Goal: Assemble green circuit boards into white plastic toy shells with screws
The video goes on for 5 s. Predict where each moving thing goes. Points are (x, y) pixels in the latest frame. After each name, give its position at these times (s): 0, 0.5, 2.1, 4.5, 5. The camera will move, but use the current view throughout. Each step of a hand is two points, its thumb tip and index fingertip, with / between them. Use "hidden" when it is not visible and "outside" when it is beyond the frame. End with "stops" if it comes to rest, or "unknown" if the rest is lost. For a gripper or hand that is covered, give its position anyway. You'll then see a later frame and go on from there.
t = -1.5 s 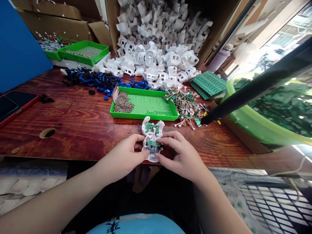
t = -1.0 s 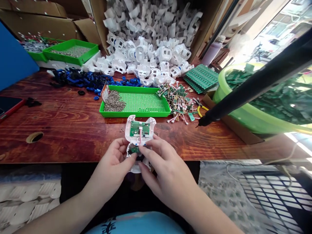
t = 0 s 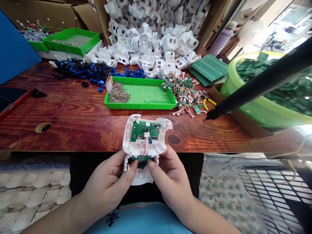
white plastic toy robot shell: (144, 148) (143, 147) (148, 129) (146, 132) (145, 133)
wired pair of green circuit boards: (144, 143) (143, 142) (147, 126) (145, 126) (144, 127)
black electric screwdriver: (261, 84) (261, 84) (225, 1) hidden hidden
left hand: (139, 161)/(146, 145) (140, 158)/(144, 143) (154, 129)/(155, 129) (153, 129)/(151, 129) (153, 130)/(148, 126)
right hand: (150, 161)/(151, 158) (148, 156)/(147, 154) (220, 53)/(250, 37) unknown

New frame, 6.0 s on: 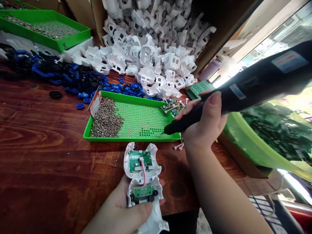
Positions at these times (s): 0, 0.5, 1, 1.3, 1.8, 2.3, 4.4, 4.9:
white plastic toy robot shell: (144, 185) (143, 186) (139, 182) (139, 182) (138, 184) (141, 183) (137, 182) (140, 183)
wired pair of green circuit boards: (142, 174) (141, 173) (138, 172) (138, 172) (136, 173) (140, 172) (135, 172) (138, 171)
black electric screwdriver: (241, 91) (239, 96) (232, 139) hidden hidden (252, 136) hidden (229, 127)
left hand: (162, 196)/(153, 175) (161, 193)/(151, 174) (159, 191)/(147, 162) (160, 191)/(145, 159) (153, 190)/(142, 158) (157, 191)/(149, 173) (153, 190)/(145, 161) (156, 193)/(147, 163)

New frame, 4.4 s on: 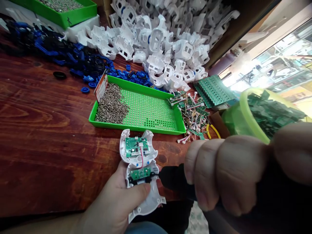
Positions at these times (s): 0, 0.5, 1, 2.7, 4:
white plastic toy robot shell: (140, 169) (143, 170) (150, 173) (155, 181) (153, 174)
wired pair of green circuit boards: (139, 159) (142, 159) (147, 163) (153, 170) (151, 164)
black electric screwdriver: hidden (258, 117) (267, 77) hidden (266, 71)
left hand: (157, 177)/(148, 151) (161, 180)/(150, 153) (165, 190)/(158, 165) (170, 192)/(163, 168) (169, 199)/(161, 168)

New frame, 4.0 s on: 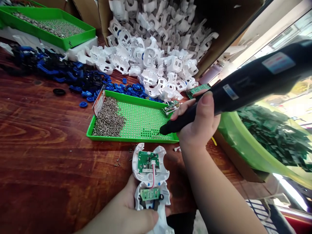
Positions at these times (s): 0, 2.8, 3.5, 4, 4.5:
black electric screwdriver: (236, 91) (251, 149) (246, 91) (249, 108) (240, 205)
left hand: (168, 213)/(159, 180) (165, 201)/(157, 176) (168, 206)/(160, 182) (165, 204)/(159, 177) (158, 224)/(156, 157)

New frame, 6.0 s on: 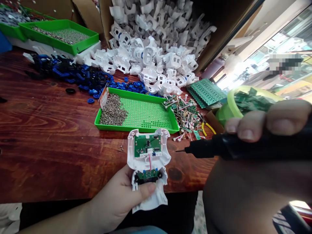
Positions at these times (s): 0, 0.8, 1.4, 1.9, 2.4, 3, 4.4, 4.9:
white plastic toy robot shell: (149, 168) outside outside outside outside outside outside (149, 225)
wired pair of green circuit boards: (148, 157) (144, 219) outside outside outside outside hidden hidden
left hand: (159, 182)/(157, 165) outside/(158, 226) outside unknown

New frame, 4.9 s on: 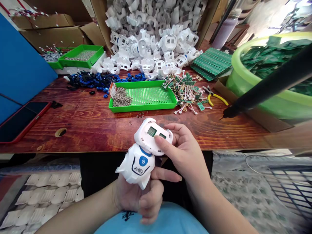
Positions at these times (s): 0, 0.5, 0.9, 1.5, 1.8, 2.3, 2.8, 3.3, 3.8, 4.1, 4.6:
white plastic toy robot shell: (145, 152) (146, 149) (146, 147) (149, 145) (156, 139) (156, 139) (156, 139) (154, 146) (150, 145) (151, 143) (151, 139)
left hand: (149, 164)/(179, 178) (146, 154)/(181, 166) (143, 150)/(180, 165) (149, 155)/(174, 162) (137, 148)/(158, 154) (155, 156)/(141, 138) (144, 151)/(141, 136) (145, 158)/(145, 145) (140, 151)/(148, 149) (137, 151)/(143, 148) (142, 160)/(135, 139)
right hand: (156, 137)/(165, 129) (158, 129)/(164, 127) (157, 128)/(164, 127) (161, 128)/(168, 125) (169, 128)/(178, 123) (166, 137)/(181, 127) (165, 131)/(179, 126) (166, 127)/(174, 125) (168, 136)/(169, 117) (166, 142)/(174, 121) (148, 161)/(152, 157)

